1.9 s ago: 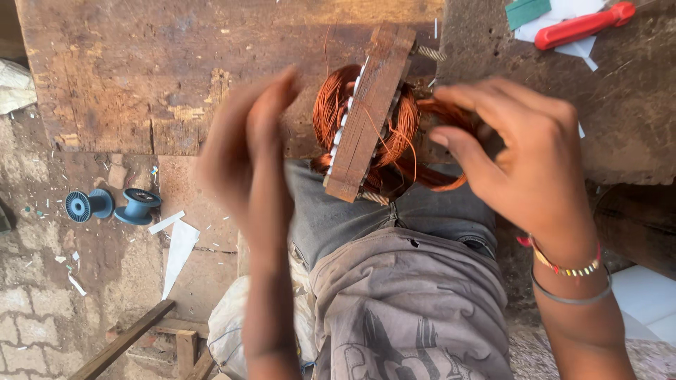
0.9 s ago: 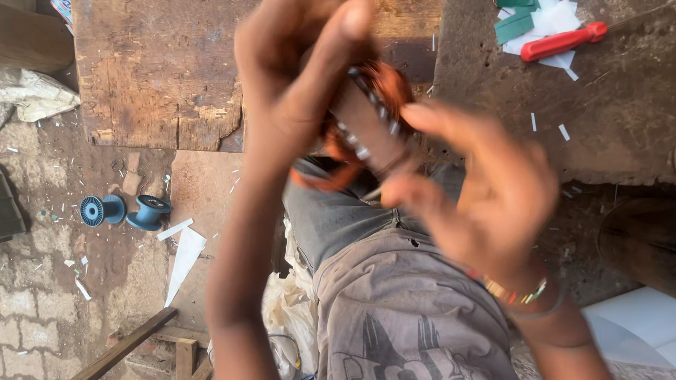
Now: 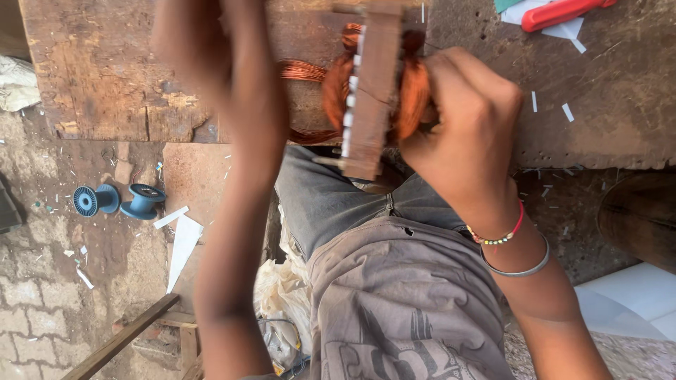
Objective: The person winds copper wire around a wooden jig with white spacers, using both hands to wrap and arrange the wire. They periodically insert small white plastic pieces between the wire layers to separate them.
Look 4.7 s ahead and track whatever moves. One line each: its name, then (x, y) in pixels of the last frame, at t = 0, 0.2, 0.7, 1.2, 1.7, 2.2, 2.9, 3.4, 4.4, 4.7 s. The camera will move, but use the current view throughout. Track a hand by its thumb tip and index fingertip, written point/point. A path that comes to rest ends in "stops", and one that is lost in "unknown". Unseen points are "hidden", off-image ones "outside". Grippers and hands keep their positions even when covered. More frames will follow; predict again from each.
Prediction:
rusty stator core with copper wire coils: (373, 90) (367, 89) (351, 83) (359, 91) (361, 89) (368, 91) (372, 95) (363, 95) (364, 101) (363, 104)
left hand: outside (319, 97)/(314, 61) (318, 119)/(334, 79) (330, 115)/(347, 66) (326, 110)/(348, 76) (332, 107)/(355, 77) (331, 109)/(349, 77) (334, 106)/(345, 73) (336, 105)/(345, 81) (347, 123)/(352, 94)
right hand: (387, 102)/(414, 79) (384, 95)/(411, 75) (406, 100)/(410, 83) (391, 102)/(408, 87) (396, 95)/(413, 82) (409, 90)/(416, 70) (403, 89)/(418, 74) (398, 89)/(417, 75) (400, 87)/(413, 76) (401, 79)/(413, 65)

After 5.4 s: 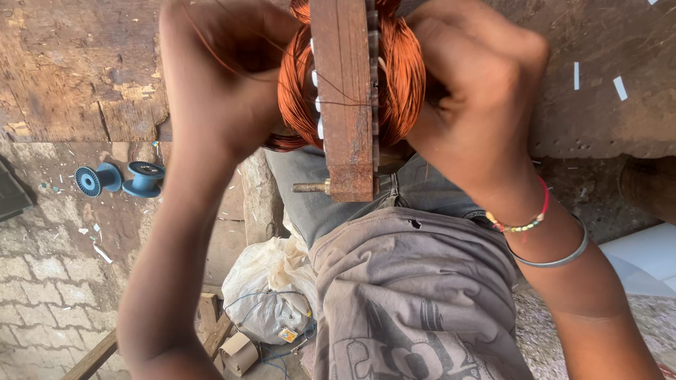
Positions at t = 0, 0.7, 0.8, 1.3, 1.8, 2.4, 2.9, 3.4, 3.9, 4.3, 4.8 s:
rusty stator core with copper wire coils: (346, 82) (351, 72) (355, 76) (331, 76) (336, 104) (341, 102) (358, 109) (353, 120) (353, 120) (362, 133) (370, 125)
small white plastic insulation piece: hidden hidden hidden outside (561, 97) (496, 171) (440, 235) (414, 282) (393, 262) hidden hidden
left hand: (335, 43)/(309, 49) (295, 65)/outside (267, 83)/(265, 2) (330, 86)/(304, 32) (388, 137)/outside (359, 126)/(289, 48) (356, 128)/(290, 47) (415, 293)/(411, 273) (374, 261)/(379, 250) (310, 232)/(253, 138) (321, 211)/(304, 143)
right hand: (390, 70)/(406, 51) (486, 68)/(480, 50) (564, 73)/(561, 56) (635, 75)/(646, 31) (529, 152)/(580, 91) (566, 220)/(571, 214) (453, 232)/(463, 213) (439, 268)/(444, 269) (414, 260)/(410, 250) (383, 177)/(373, 163) (379, 174)/(370, 169)

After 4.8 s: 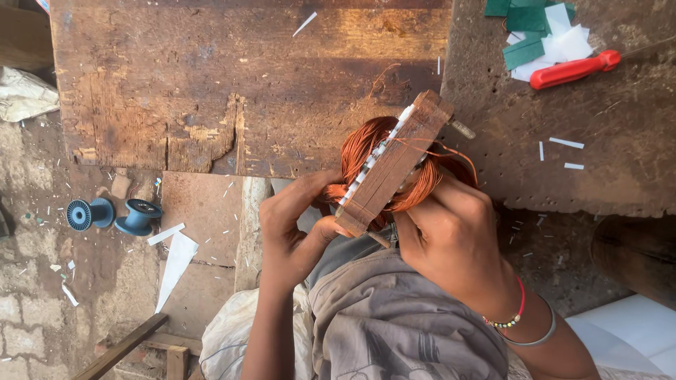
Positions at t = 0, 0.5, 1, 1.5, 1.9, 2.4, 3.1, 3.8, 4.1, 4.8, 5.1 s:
left hand: (352, 229)/(336, 175) (276, 186)/(293, 158) (359, 140)/(369, 130) (354, 129)/(374, 114) (347, 142)/(361, 136) (357, 139)/(382, 132) (338, 151)/(345, 141) (381, 146)/(398, 85) (425, 146)/(434, 92) (433, 148)/(434, 83) (431, 148)/(434, 78)
right hand: (400, 202)/(394, 197) (456, 196)/(473, 174) (452, 171)/(457, 163) (435, 153)/(487, 78) (452, 140)/(459, 76) (450, 187)/(448, 182) (412, 106)/(410, 81) (474, 199)/(498, 148) (511, 207)/(482, 169) (493, 188)/(479, 171) (485, 195)/(481, 184)

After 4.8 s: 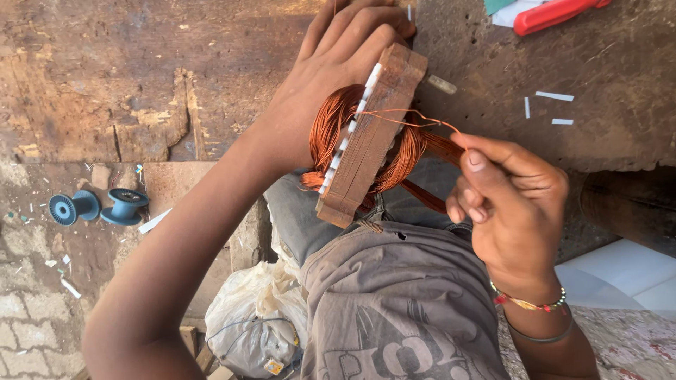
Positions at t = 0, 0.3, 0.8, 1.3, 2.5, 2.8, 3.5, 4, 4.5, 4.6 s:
rusty stator core with copper wire coils: (370, 136) (364, 138) (364, 136) (366, 147) (361, 146) (361, 142) (362, 135) (363, 127) (351, 135) (351, 130)
left hand: (407, 119)/(402, 43) (405, 119)/(402, 38) (398, 118)/(402, 40) (402, 122)/(409, 54) (411, 187)/(398, 173) (408, 187)/(397, 173) (282, 190)/(303, 153) (358, 140)/(363, 137) (326, 143)/(338, 132) (326, 143)/(336, 135)
right hand: (476, 156)/(461, 139) (467, 165)/(462, 154) (439, 156)/(439, 136) (425, 210)/(410, 197) (484, 199)/(506, 153) (476, 170)/(464, 140) (427, 97)/(404, 86) (416, 114)/(408, 93) (429, 130)/(393, 139) (424, 136)/(406, 127)

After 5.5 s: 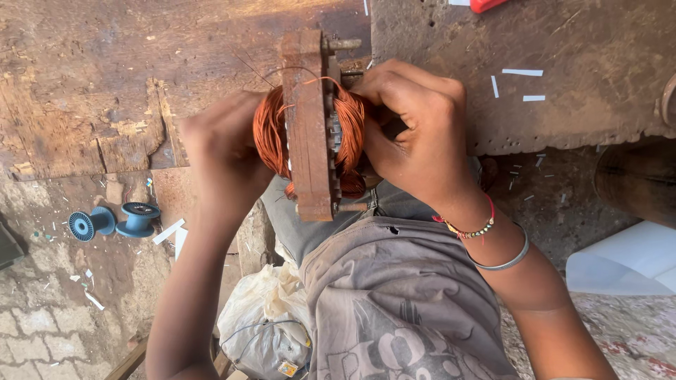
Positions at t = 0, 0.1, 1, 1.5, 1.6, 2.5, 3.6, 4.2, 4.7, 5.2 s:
rusty stator core with copper wire coils: (308, 129) (311, 126) (328, 133) (326, 129) (325, 129) (330, 136) (331, 126) (338, 125) (334, 131) (330, 138)
left hand: (282, 112)/(288, 99) (288, 118)/(288, 101) (287, 93)/(298, 88) (285, 97)/(291, 86) (278, 106)/(291, 92) (298, 93)/(299, 85) (308, 99)/(306, 54) (269, 114)/(302, 87) (289, 135)/(292, 108) (292, 134)/(292, 103)
right hand: (365, 106)/(362, 105) (367, 109)/(362, 102) (350, 102)/(363, 97) (358, 91)/(367, 92) (355, 94)/(364, 95) (352, 106)/(363, 98) (372, 134)/(347, 98) (360, 106)/(360, 90) (362, 113)/(361, 89) (356, 120)/(359, 97)

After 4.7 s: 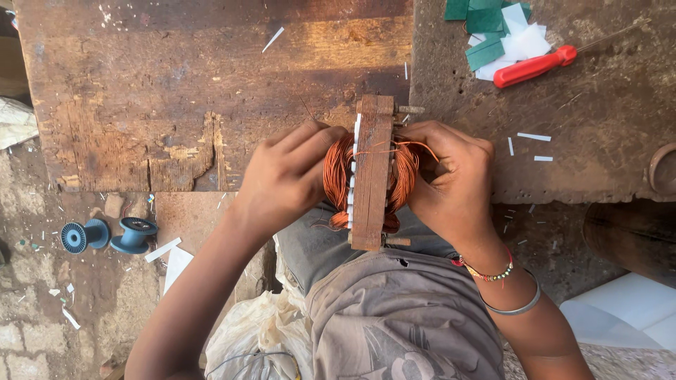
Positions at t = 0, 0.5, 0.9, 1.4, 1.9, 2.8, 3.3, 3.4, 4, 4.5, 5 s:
left hand: (329, 171)/(338, 150) (333, 171)/(340, 146) (330, 139)/(340, 133) (336, 179)/(341, 154) (324, 177)/(335, 144) (302, 250)/(280, 251) (293, 232)/(286, 218) (296, 226)/(292, 209) (367, 171)/(353, 137) (331, 168)/(317, 149) (345, 167)/(345, 139)
right hand: (396, 159)/(398, 140) (391, 164)/(397, 146) (395, 163)/(398, 144) (391, 162)/(396, 141) (392, 164)/(397, 143) (382, 161)/(397, 144) (381, 163)/(396, 145) (380, 163)/(395, 142) (385, 167)/(386, 138) (390, 163)/(393, 140) (388, 160)/(389, 137)

